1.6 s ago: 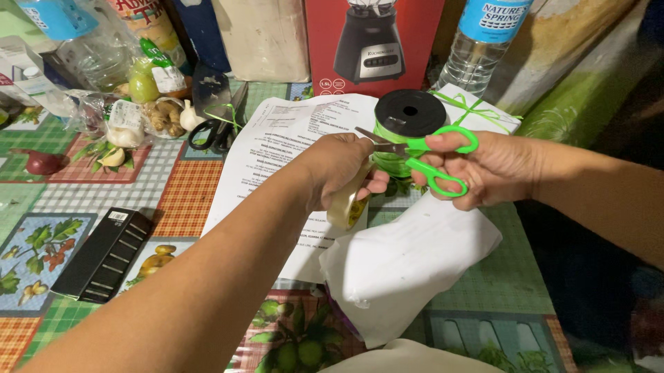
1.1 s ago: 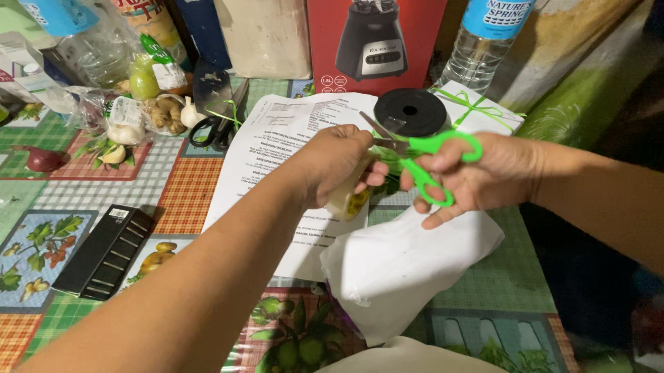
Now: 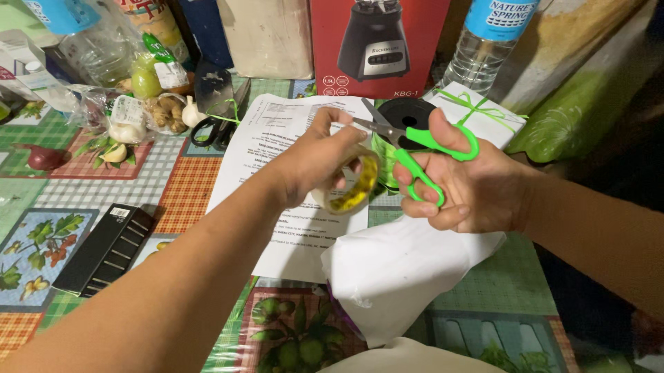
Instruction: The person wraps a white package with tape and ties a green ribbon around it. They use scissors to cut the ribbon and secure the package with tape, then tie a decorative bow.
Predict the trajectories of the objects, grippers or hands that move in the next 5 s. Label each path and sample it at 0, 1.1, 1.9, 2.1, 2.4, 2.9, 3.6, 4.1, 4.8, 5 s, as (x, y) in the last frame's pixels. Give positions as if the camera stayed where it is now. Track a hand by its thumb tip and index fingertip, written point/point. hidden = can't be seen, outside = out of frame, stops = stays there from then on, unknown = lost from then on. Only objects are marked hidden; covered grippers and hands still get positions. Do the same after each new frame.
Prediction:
green-handled scissors: (412, 146) (436, 150) (471, 222) (480, 264) (519, 341) (502, 355) (514, 353) stops
roll of clear tape: (348, 181) (327, 183) (293, 208) (304, 224) stops
long white paper-wrapped package: (410, 271) (410, 271) (410, 271) (410, 271) (410, 271) (410, 271) (410, 271) (482, 251) (389, 311) (363, 302)
strip of clear tape: hidden (366, 131) (347, 211) (416, 183) (400, 62) (483, 181) (521, 220) hidden hidden hidden
left hand: (363, 135)/(356, 129) (362, 151)/(364, 132) (338, 216)/(332, 205) (387, 146)/(385, 176) (396, 26)/(396, 51) (473, 198)/(467, 187) (533, 236)/(519, 230) (553, 263)/(477, 134) (459, 248)/(434, 231) (444, 254)/(425, 237)
right hand: (443, 110)/(410, 183) (509, 110)/(442, 183) (461, 292)/(488, 225) (469, 319)/(489, 252) outside/(518, 352) outside (523, 225)/(528, 237) (633, 107)/(588, 98) (501, 154)/(500, 149) (500, 212)/(484, 216)

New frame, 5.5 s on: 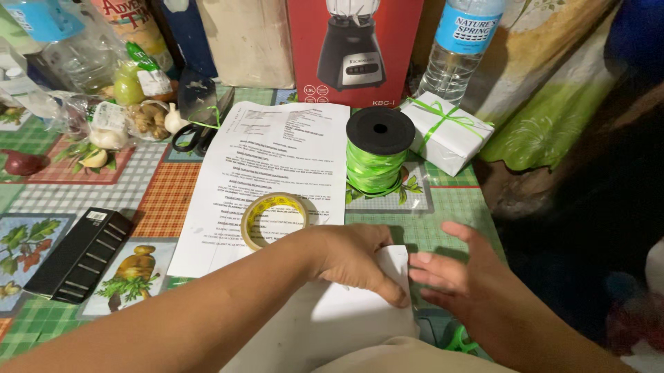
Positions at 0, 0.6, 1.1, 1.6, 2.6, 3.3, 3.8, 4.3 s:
long white paper-wrapped package: (337, 311) (433, 253) (417, 263) (396, 263) (402, 267) (400, 269) (401, 269) (413, 271)
strip of clear tape: hidden hidden (420, 89) (386, 87) (392, 154) (385, 176) hidden hidden
left hand: (397, 305)/(390, 264) (468, 185)/(435, 197) (472, 201)/(437, 210) (398, 191)/(385, 164) (384, 172)/(386, 184) (385, 168)/(386, 182) (409, 193)/(387, 194) (398, 197)/(388, 184)
right hand: (435, 270)/(446, 238) (476, 238)/(506, 110) (488, 241)/(446, 103) (461, 236)/(405, 101) (393, 134)/(403, 159) (378, 184)/(403, 182) (376, 170)/(394, 184) (401, 159)/(389, 158)

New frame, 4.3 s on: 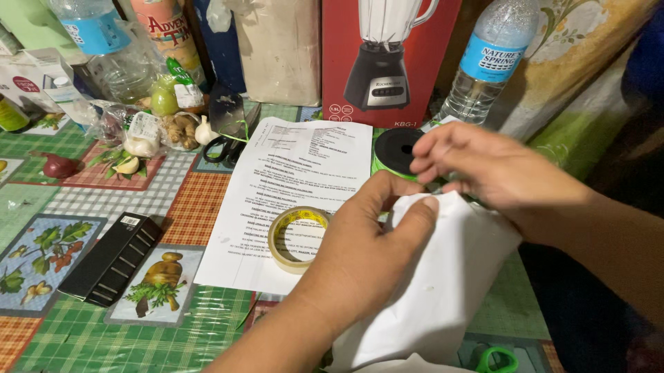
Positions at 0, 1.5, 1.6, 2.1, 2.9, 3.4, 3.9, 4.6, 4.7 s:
long white paper-wrapped package: (436, 285) (425, 261) (433, 262) (420, 259) (445, 264) stops
length of green ribbon: (241, 135) (241, 135) (241, 135) (302, 102) (452, 23) (560, 184) (445, 213) (438, 186) (440, 185)
left hand: (430, 210)/(418, 199) (399, 197)/(379, 124) (376, 185)/(358, 127) (217, 135)/(221, 124) (178, 121)/(161, 100) (372, 149)/(362, 86) (409, 203)/(391, 202) (397, 178)/(387, 183) (394, 178)/(384, 180)
right hand: (429, 177)/(416, 177) (460, 232)/(478, 197) (456, 226)/(473, 184) (421, 233)/(421, 199) (507, 39)/(523, 109) (611, 184)/(592, 197) (497, 215)/(491, 212) (491, 182)/(485, 168) (495, 182)/(487, 165)

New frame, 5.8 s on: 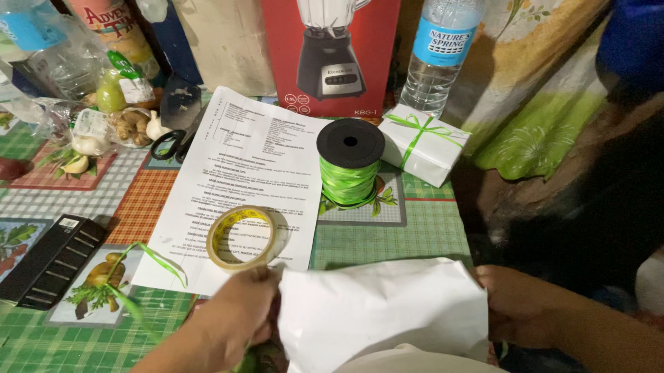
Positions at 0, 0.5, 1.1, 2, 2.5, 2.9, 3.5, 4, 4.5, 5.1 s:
long white paper-wrapped package: (384, 311) (372, 240) (376, 246) (376, 246) (376, 246) (376, 246) (376, 246) (375, 249) (387, 254) (363, 276)
length of green ribbon: (145, 280) (149, 263) (489, 190) (395, 157) (416, 176) (394, 236) (361, 235) (368, 228) (412, 246) (379, 254)
left hand: (275, 280)/(284, 285) (317, 227)/(277, 239) (340, 136)/(292, 131) (424, 102)/(417, 145) (348, 107)/(359, 144) (363, 316)/(342, 296) (350, 280)/(361, 299) (368, 276)/(370, 291) (363, 295)/(373, 286) (378, 207)/(391, 197)
right hand: (443, 280)/(431, 296) (426, 217)/(444, 251) (516, 145)/(528, 150) (420, 185)/(405, 172) (450, 153)/(436, 161) (403, 146)/(396, 156) (405, 131)/(400, 134) (389, 188)/(390, 196) (386, 196)/(373, 201) (395, 249)/(377, 249)

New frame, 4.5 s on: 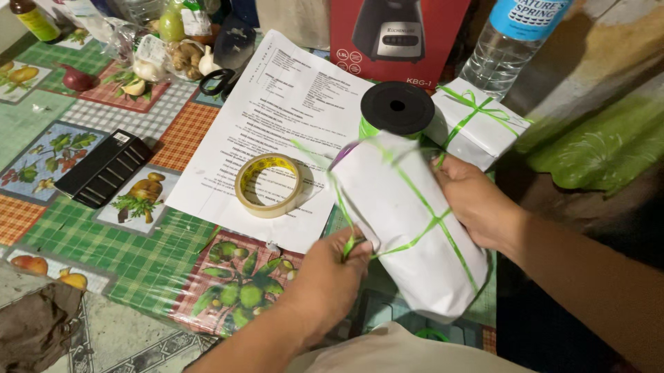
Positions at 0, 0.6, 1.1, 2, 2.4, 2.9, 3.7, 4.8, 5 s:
long white paper-wrapped package: (409, 223) (379, 231) (385, 246) (378, 224) (389, 210) (393, 231) (416, 242) (433, 259) (438, 262)
length of green ribbon: (436, 220) (400, 214) (386, 235) (365, 204) (412, 235) (428, 225) (430, 212) (475, 241) (444, 228)
left hand: (375, 253)/(387, 249) (410, 169)/(427, 163) (383, 163)/(391, 166) (341, 258)/(345, 256) (349, 249)/(350, 251) (403, 188)/(380, 198) (419, 216)/(402, 219) (470, 270)/(458, 216) (494, 241)/(474, 220)
right hand: (421, 166)/(407, 169) (417, 211)/(399, 205) (404, 205)/(405, 207) (394, 171)/(391, 184) (452, 153)/(438, 160) (426, 216)/(420, 218) (462, 198)/(462, 207) (569, 205)/(561, 217) (471, 190)/(473, 197)

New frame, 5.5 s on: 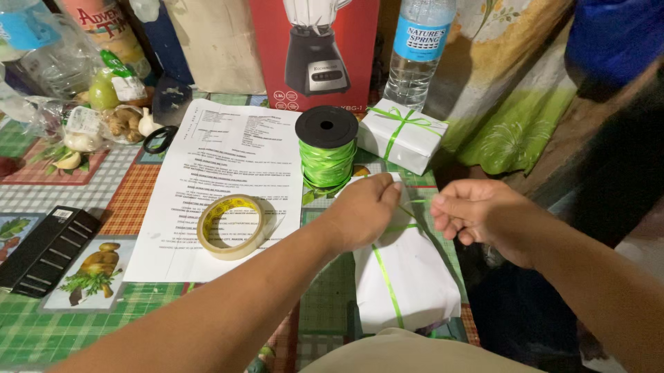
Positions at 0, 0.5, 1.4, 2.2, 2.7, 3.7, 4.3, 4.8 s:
long white paper-wrapped package: (403, 257) (403, 257) (403, 257) (363, 251) stops
length of green ribbon: (405, 220) (403, 211) (371, 230) (369, 239) (371, 225) (353, 221) (348, 221) (350, 226)
left hand: (399, 185)/(395, 195) (389, 228)/(391, 224) (344, 211)/(324, 230) (326, 248)/(327, 216) (361, 186)/(360, 204) (359, 213)/(359, 223) (354, 214)/(353, 226) (326, 232)/(326, 230)
right hand: (437, 200)/(437, 217) (417, 164)/(410, 174) (442, 209)/(436, 209) (416, 186)/(407, 188) (446, 176)/(433, 182) (372, 221)/(384, 206) (365, 218)/(366, 215) (390, 227)/(390, 231)

